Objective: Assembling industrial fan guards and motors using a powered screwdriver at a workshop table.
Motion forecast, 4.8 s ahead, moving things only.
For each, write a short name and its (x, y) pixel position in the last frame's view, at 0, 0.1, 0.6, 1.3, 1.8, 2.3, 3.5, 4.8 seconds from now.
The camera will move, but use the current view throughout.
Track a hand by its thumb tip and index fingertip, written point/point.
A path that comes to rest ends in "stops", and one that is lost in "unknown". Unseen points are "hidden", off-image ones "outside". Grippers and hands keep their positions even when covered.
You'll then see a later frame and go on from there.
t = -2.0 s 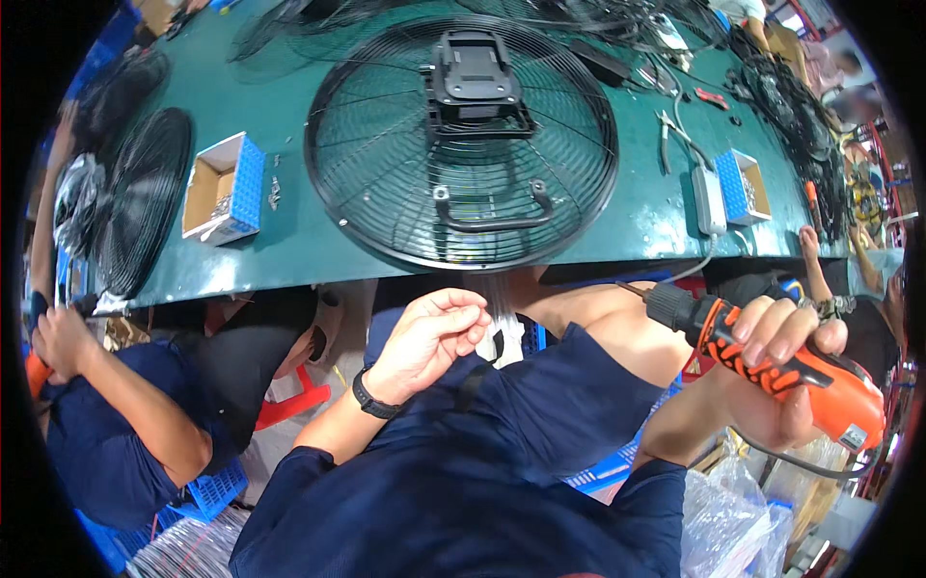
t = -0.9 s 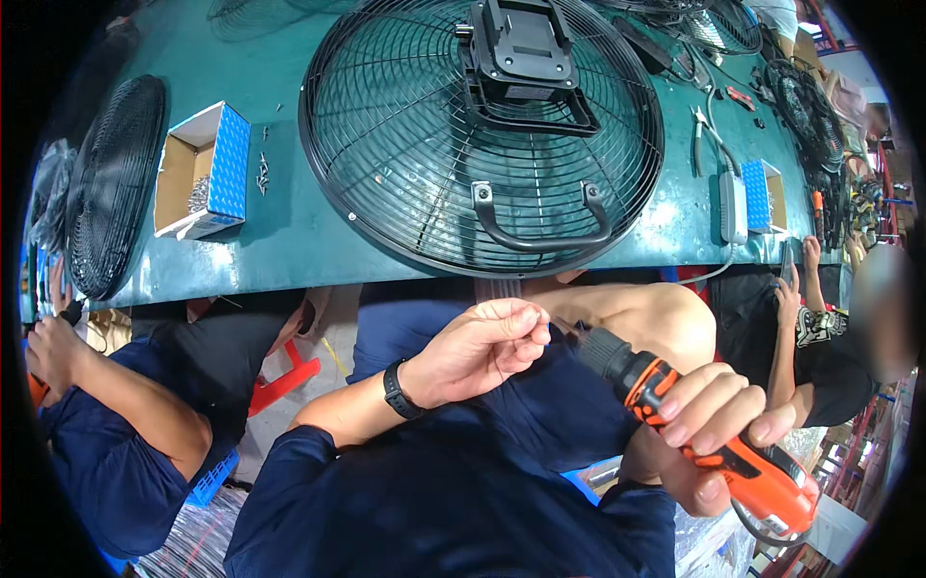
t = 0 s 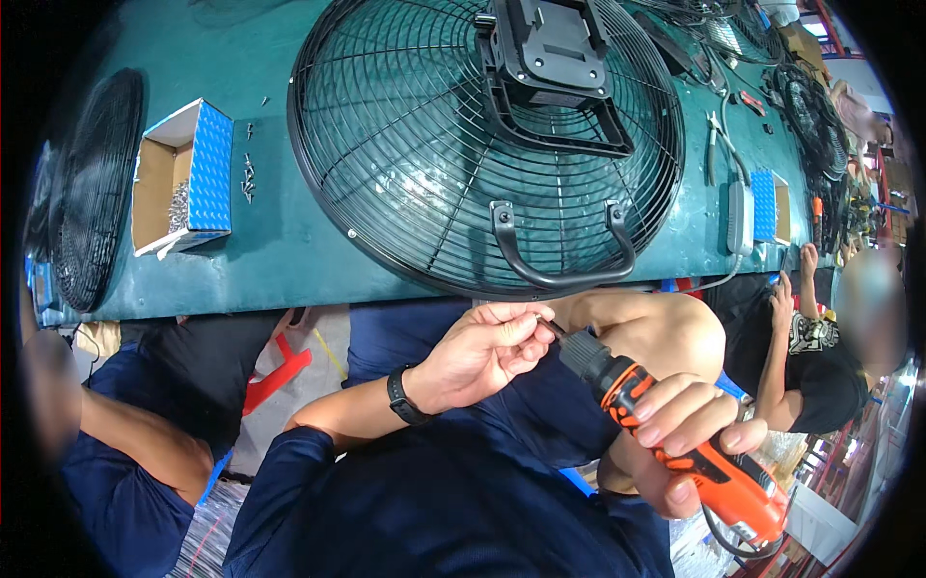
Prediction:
orange and black electric screwdriver: (680, 441) (679, 434) (806, 388) (802, 390) (796, 415) (796, 442) (729, 445) (686, 393)
left hand: (530, 317)/(549, 320) (528, 314)/(549, 315) (386, 267)/(384, 286) (534, 99)/(526, 83) (539, 109)/(535, 95) (593, 356)/(586, 346) (544, 335)/(561, 341) (530, 307)/(549, 322)
right hand: (680, 489)/(737, 434) (674, 488)/(735, 433) (829, 447)/(864, 378) (795, 407)/(826, 347) (787, 437)/(820, 373) (776, 474)/(821, 413) (725, 499)/(791, 434) (664, 451)/(732, 375)

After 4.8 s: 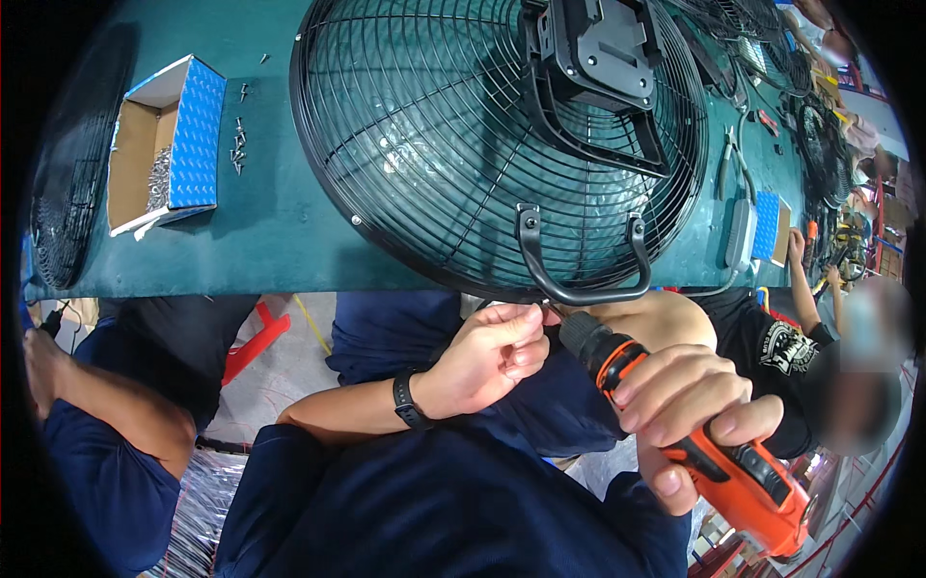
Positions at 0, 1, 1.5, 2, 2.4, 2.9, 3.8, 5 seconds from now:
orange and black electric screwdriver: (687, 431) (799, 426) (797, 446) (771, 441) (758, 450) (733, 443) (706, 456) (657, 440)
black round fan guard with motor and handle: (509, 130) (530, 94) (522, 103) (511, 76) (511, 84) stops
left hand: (535, 307)/(552, 324) (539, 283)/(573, 270) (356, 195)/(371, 228) (360, 118)/(344, 75) (447, 303)/(462, 302) (476, 305)/(496, 301) (491, 291)/(509, 313) (478, 284)/(502, 290)
right hand: (658, 477)/(731, 424) (793, 454)/(836, 405) (784, 464)/(825, 427) (763, 472)/(820, 425) (745, 486)/(806, 421) (714, 484)/(785, 415) (673, 496)/(759, 443) (572, 462)/(643, 398)

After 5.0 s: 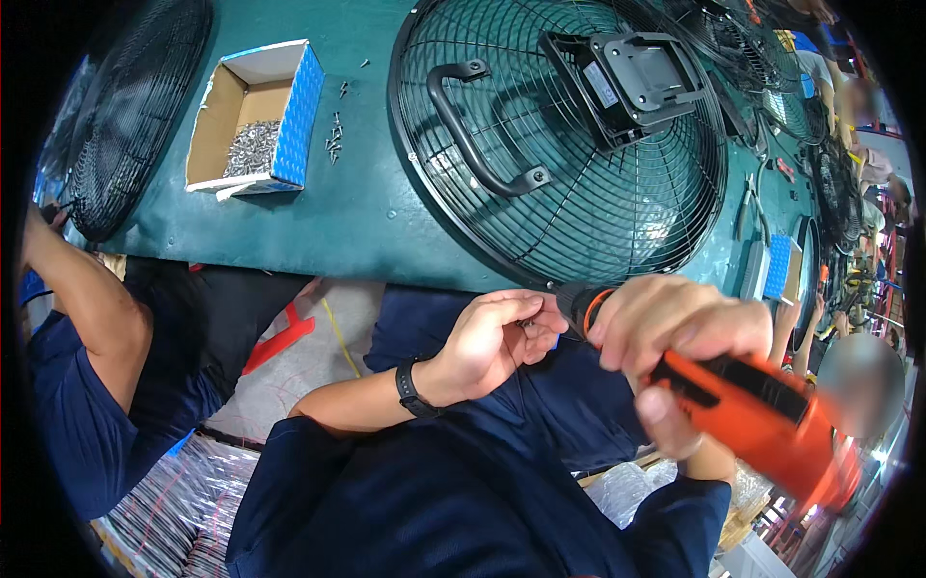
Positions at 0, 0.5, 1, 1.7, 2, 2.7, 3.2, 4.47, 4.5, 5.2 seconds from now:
orange and black electric screwdriver: (709, 383) (762, 359) (784, 387) (777, 411) (791, 408) (744, 429) (729, 432) (744, 395) (745, 395) (735, 398)
black round fan guard with motor and handle: (564, 133) (564, 133) (571, 115) (580, 143) stops
small silver screws: (527, 325) hidden hidden hidden hidden hidden (531, 358) (519, 339) (519, 339) hidden
left hand: (531, 298)/(552, 305) (467, 236)/(491, 218) (454, 117)/(457, 78) (387, 52)/(406, 32) (449, 277)/(455, 253) (531, 323)/(542, 332) (545, 313)/(555, 343) (529, 310)/(551, 324) (526, 309)/(549, 323) (514, 326)/(538, 308)
right hand: (646, 413)/(698, 350) (709, 357)/(748, 314) (767, 383)/(791, 344) (754, 402)/(789, 376) (781, 411)/(806, 365) (715, 462)/(774, 414) (702, 469)/(752, 422) (673, 411)/(728, 337) (668, 404)/(722, 333) (667, 381)/(733, 353)

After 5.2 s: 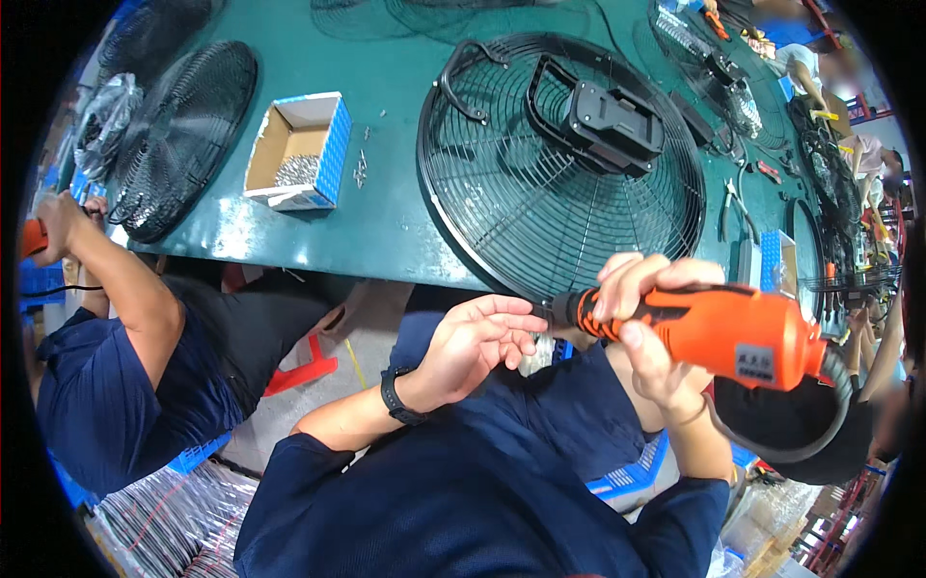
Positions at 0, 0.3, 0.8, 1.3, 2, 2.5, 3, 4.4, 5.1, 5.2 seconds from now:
orange and black electric screwdriver: (687, 327) (736, 332) (753, 361) (738, 352) (752, 336) (720, 322) (700, 332) (751, 362) (735, 361) (734, 362)
black round fan guard with motor and handle: (564, 169) (564, 169) (560, 162) (565, 153) (571, 153) (565, 147) (553, 158) stops
left hand: (506, 322)/(527, 307) (448, 226)/(470, 216) (450, 93)/(424, 58) (486, 80)/(454, 43) (590, 158)/(578, 119) (529, 79)/(523, 75) (528, 72)/(526, 58) (537, 319)/(547, 314) (565, 318)/(580, 328) (566, 317)/(580, 327)
right hand: (620, 323)/(667, 280) (734, 335)/(752, 279) (747, 363)/(762, 311) (752, 355)/(759, 300) (760, 344)/(772, 291) (751, 346)/(764, 282) (759, 364)/(771, 305) (756, 383)/(784, 326) (748, 394)/(769, 328) (743, 396)/(768, 332)

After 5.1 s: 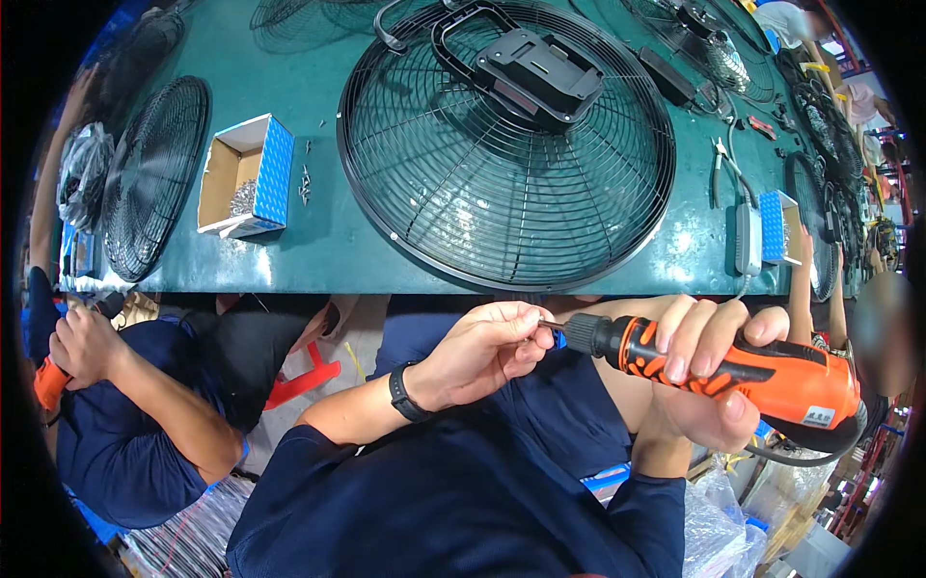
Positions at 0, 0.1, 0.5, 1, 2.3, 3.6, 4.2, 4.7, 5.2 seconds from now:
orange and black electric screwdriver: (723, 367) (721, 370) (719, 367) (718, 370) (674, 327) (782, 316) (687, 183) (700, 156) (700, 156)
black round fan guard with motor and handle: (508, 142) (508, 142) (508, 142) (508, 142) (508, 142) (508, 142) (508, 142) (509, 124) (521, 159)
left hand: (533, 312)/(552, 322) (534, 311)/(551, 320) (534, 312)/(550, 322) (539, 312)/(559, 321) (545, 304)/(562, 314) (231, 227)/(208, 193) (280, 246)/(253, 206) (359, 252)/(343, 222) (363, 249)/(343, 218)
right hand: (738, 411)/(768, 323) (731, 415)/(766, 329) (729, 413)/(766, 325) (715, 418)/(759, 331) (626, 356)/(689, 286) (750, 323)/(788, 242) (681, 179)/(703, 164) (541, 128)/(562, 49) (559, 124)/(584, 72)

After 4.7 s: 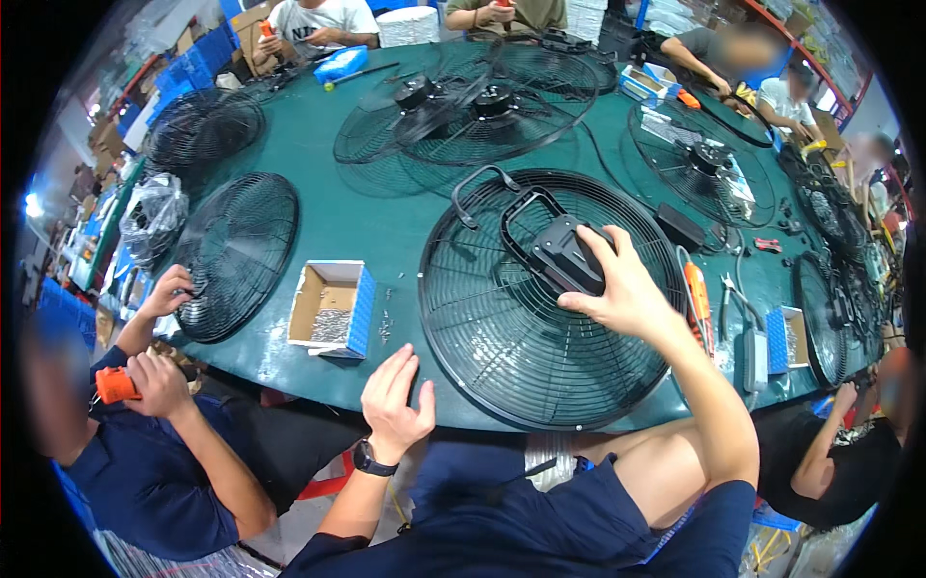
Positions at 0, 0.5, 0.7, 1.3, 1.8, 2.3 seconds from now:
black round fan guard with motor and handle: (551, 296) (559, 327) (556, 323) (681, 237) (689, 260) (675, 252)
left hand: (423, 385)/(413, 360) (427, 383)/(414, 357) (450, 407)/(430, 375) (474, 434)/(447, 371) (502, 411)/(449, 334) (497, 401)/(445, 329)
right hand: (575, 297)/(592, 227) (589, 295)/(609, 249) (637, 273)/(650, 234) (771, 251)/(737, 215) (849, 307)/(823, 258) (761, 251)/(706, 210)

